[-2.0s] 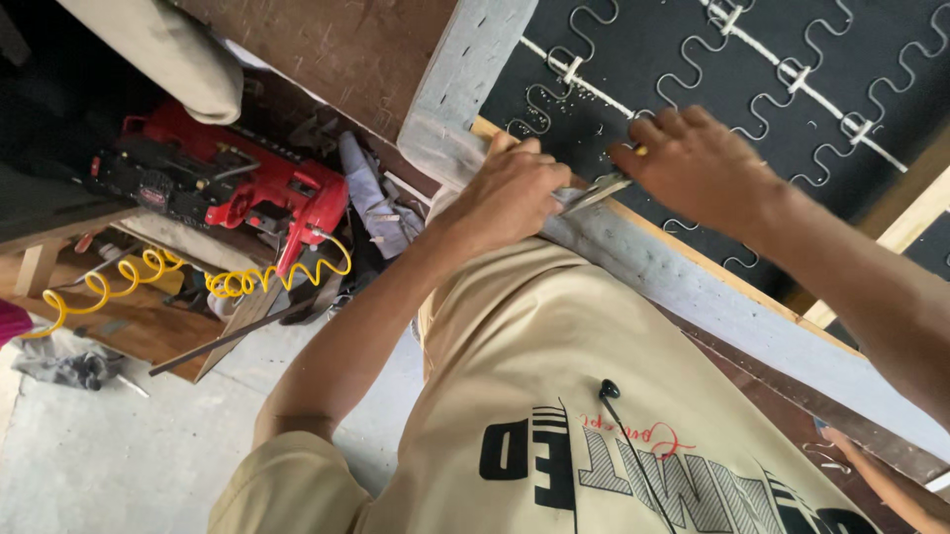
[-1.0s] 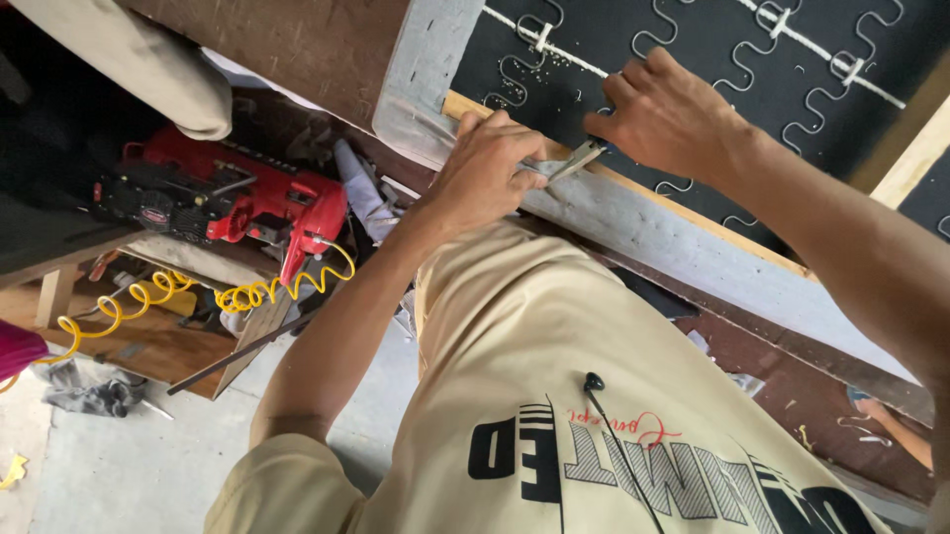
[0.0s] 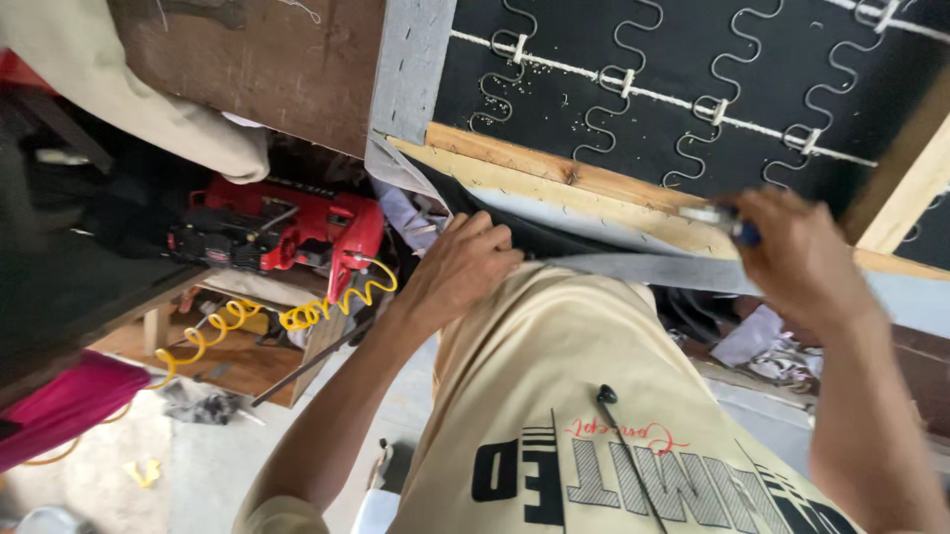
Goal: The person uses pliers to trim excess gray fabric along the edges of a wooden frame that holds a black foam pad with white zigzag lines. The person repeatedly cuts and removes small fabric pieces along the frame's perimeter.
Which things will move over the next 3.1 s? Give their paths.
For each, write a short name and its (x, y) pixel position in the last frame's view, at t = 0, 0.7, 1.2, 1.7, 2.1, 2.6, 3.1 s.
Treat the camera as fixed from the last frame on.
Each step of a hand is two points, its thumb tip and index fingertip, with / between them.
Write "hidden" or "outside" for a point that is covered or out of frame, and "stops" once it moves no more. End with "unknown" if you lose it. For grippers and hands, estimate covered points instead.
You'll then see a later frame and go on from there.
blue and yellow pliers: (727, 223) (699, 292) (664, 274) (683, 243) (723, 150) (702, 93) (678, 105)
gray upholstery fabric: (631, 268) (572, 253) (571, 235) (578, 236) (611, 239) stops
left hand: (508, 272)/(511, 267) (437, 240)/(443, 226) (434, 180)/(407, 169) (460, 195)/(454, 192) (459, 204)/(445, 197) (415, 187)/(413, 181) (411, 180)/(397, 174)
right hand: (732, 232)/(712, 200) (708, 312)/(694, 274) (668, 289)/(652, 254) (667, 254)/(672, 227) (698, 172)/(731, 143) (682, 131)/(726, 85) (658, 149)/(699, 91)

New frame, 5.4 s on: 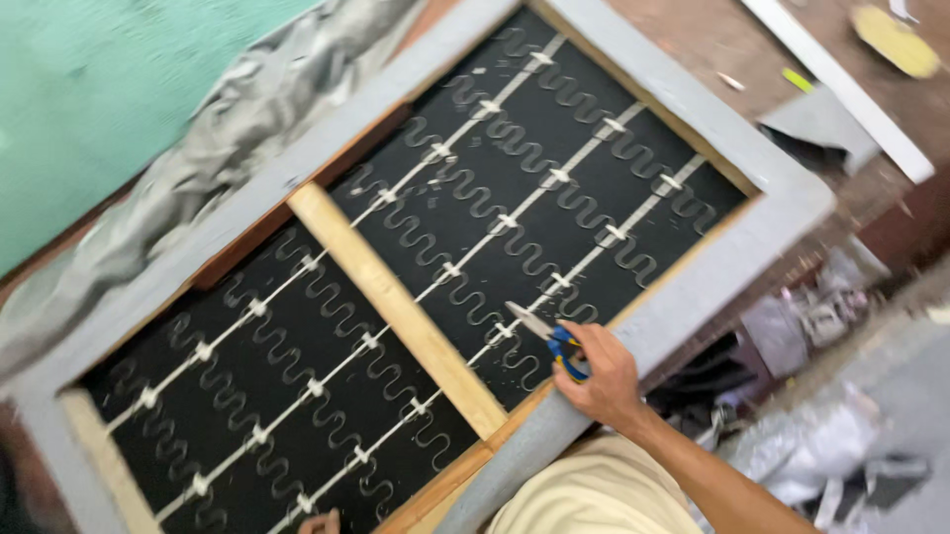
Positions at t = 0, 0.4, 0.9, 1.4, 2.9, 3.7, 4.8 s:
blue and yellow pliers: (557, 341) (544, 327) (540, 331) (548, 328) (367, 170) (379, 159) hidden
narrow gray fabric strip: hidden hidden hidden hidden (300, 158) (290, 163) (379, 257)
right hand: (560, 363)/(563, 321) (544, 353)/(548, 312) (538, 353)/(543, 315) (544, 352)/(552, 314) (399, 177)/(390, 189) (408, 155)/(393, 180) unknown

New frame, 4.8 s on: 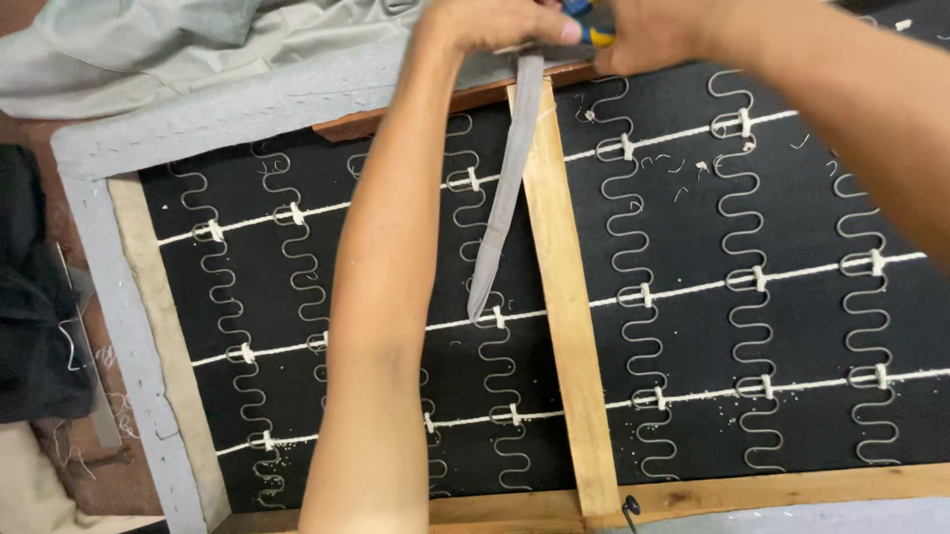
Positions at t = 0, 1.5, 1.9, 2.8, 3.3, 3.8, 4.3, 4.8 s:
blue and yellow pliers: hidden (697, 422) (702, 482) (755, 437) (721, 439) (665, 423) (690, 404) outside
narrow gray fabric strip: (511, 178) (573, 339) (583, 385) (148, 433) (124, 415) hidden hidden hidden
left hand: (573, 38)/(556, 28) (623, 393)/(609, 357) (651, 493)/(652, 470) (17, 482)/outside (51, 442)/outside (204, 461)/(153, 455) (192, 467)/(133, 458) outside/(669, 509)

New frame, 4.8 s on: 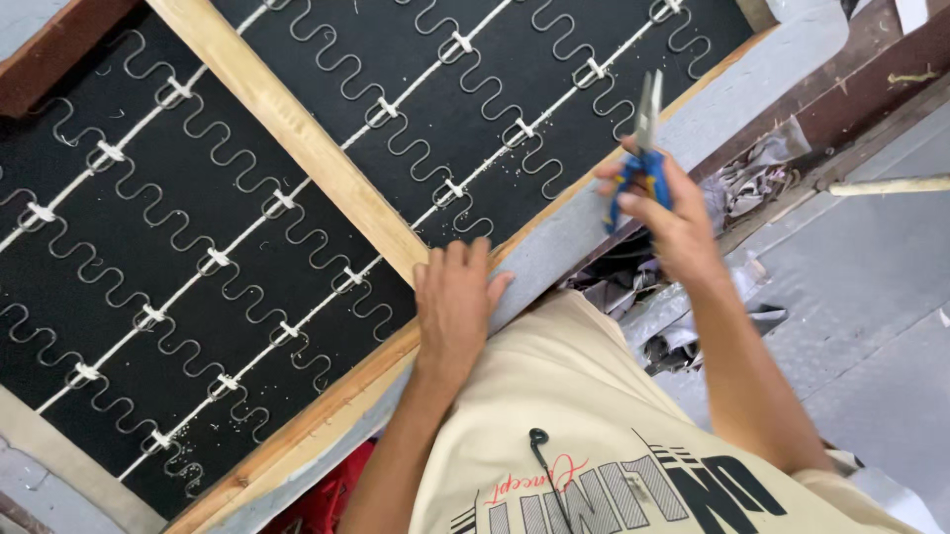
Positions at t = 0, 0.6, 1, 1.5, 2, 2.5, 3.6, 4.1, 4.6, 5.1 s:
blue and yellow pliers: (644, 160) (602, 265) (587, 255) (593, 255) (562, 278) (599, 272) (571, 270) (629, 248) (578, 159) (560, 167)
gray upholstery fabric: (527, 267) (529, 247) (532, 255) (535, 257) (555, 233) (541, 237) (572, 222) (554, 228) stops
left hand: (512, 279)/(485, 249) (510, 264)/(498, 247) (521, 249)/(514, 240) (521, 255)/(520, 254) (533, 265)/(535, 254) (523, 242)/(522, 233) (537, 268)/(543, 243) (537, 220)/(526, 216) (531, 231)/(525, 221) (538, 227)/(534, 222)
right hand: (619, 205)/(619, 144) (620, 304)/(585, 279) (609, 289)/(580, 279) (587, 280)/(612, 282) (548, 277)/(552, 270) (600, 310)/(584, 287) (557, 269)/(559, 260) (623, 273)/(612, 239) (618, 143)/(564, 126) (577, 144)/(543, 150)

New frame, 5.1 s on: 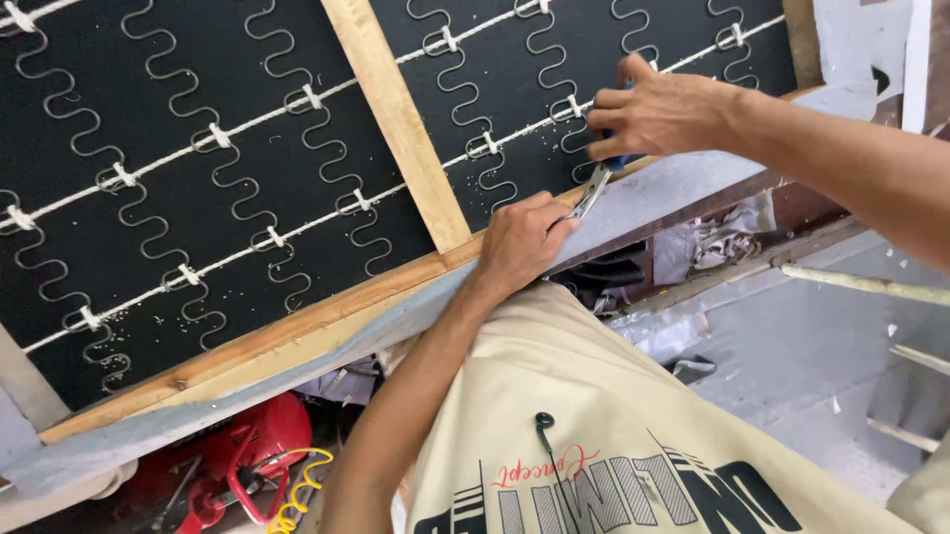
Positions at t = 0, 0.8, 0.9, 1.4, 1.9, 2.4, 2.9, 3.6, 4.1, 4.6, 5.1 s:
blue and yellow pliers: (604, 171) (619, 199) (659, 209) (707, 134) (673, 152) (656, 163) (680, 179) (654, 163) (695, 183) (700, 142) (671, 158)
gray upholstery fabric: (583, 231) (562, 249) (562, 249) (653, 211) (652, 220) (653, 219) (619, 229) (619, 229) (619, 229) (653, 216) (656, 218)
left hand: (577, 219)/(571, 213) (536, 183)/(530, 193) (533, 171)/(526, 185) (647, 211)/(625, 192) (640, 210)/(631, 204) (639, 208)/(622, 205) (567, 164)/(563, 186) (576, 164)/(571, 190) (588, 169)/(578, 185) (654, 199)/(653, 195) (654, 196)/(650, 196)
right hand: (628, 154)/(592, 150) (662, 179)/(629, 172) (685, 188)/(652, 171) (748, 116)/(706, 107) (717, 117)/(669, 113) (678, 135)/(653, 133) (733, 155)/(695, 141) (682, 134)/(644, 141) (742, 161)/(711, 146) (741, 121)/(685, 123) (691, 123)/(656, 141)

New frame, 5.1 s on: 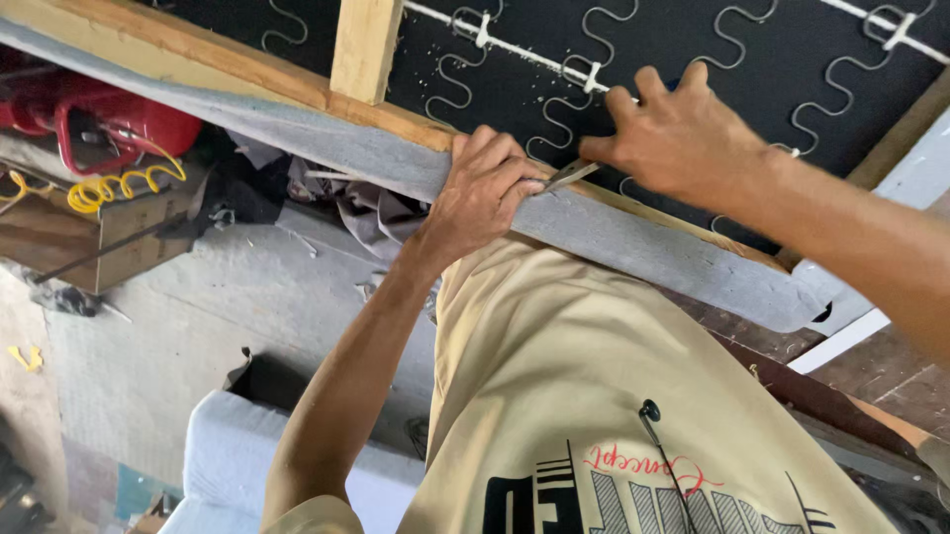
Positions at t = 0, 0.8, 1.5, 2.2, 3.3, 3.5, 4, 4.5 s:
blue and yellow pliers: (585, 169) (602, 185) (614, 181) (600, 195) (633, 202) (630, 198) (634, 196) (638, 199)
gray upholstery fabric: (537, 215) (538, 218) (549, 224) (550, 231) stops
left hand: (539, 187)/(536, 185) (521, 212)/(514, 183) (521, 214)/(531, 198) (528, 227)/(530, 199) (535, 206)/(543, 184) stops
right hand: (624, 153)/(588, 144) (651, 192)/(624, 166) (633, 203)/(638, 204) (592, 221)/(624, 178) (645, 230)/(653, 232) (641, 222)/(634, 225) (657, 216)/(642, 221) (665, 220)/(646, 226)

